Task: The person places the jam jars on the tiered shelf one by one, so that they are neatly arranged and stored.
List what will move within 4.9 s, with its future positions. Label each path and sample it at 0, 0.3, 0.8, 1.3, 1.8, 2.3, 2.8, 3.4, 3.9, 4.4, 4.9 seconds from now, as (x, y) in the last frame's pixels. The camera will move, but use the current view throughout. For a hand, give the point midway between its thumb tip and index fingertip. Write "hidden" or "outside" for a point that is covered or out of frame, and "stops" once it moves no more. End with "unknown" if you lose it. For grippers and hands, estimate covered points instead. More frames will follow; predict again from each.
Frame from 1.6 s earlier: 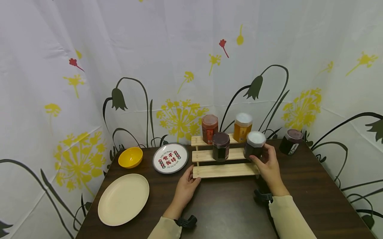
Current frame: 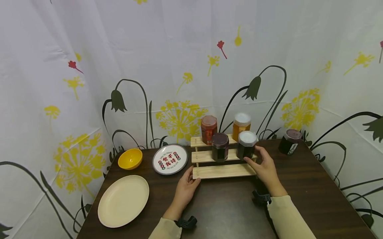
right hand: (239, 152) (239, 152) (240, 152) (256, 148) (279, 148) (292, 146) (284, 141) (279, 142) (276, 143) (277, 142) (277, 147)

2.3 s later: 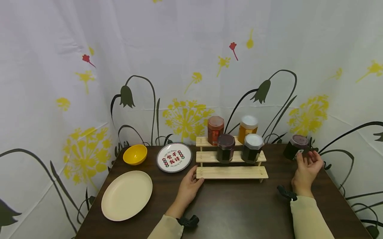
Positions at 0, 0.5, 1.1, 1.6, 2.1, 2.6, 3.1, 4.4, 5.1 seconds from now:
dark jam jar with purple lid: (296, 147) (296, 146) (296, 147) (293, 149) (296, 151) (296, 154) (279, 162) (239, 168) (239, 166)
right hand: (297, 152) (290, 146) (284, 147) (282, 148) (282, 147) (283, 152) (267, 161) (230, 169) (231, 169)

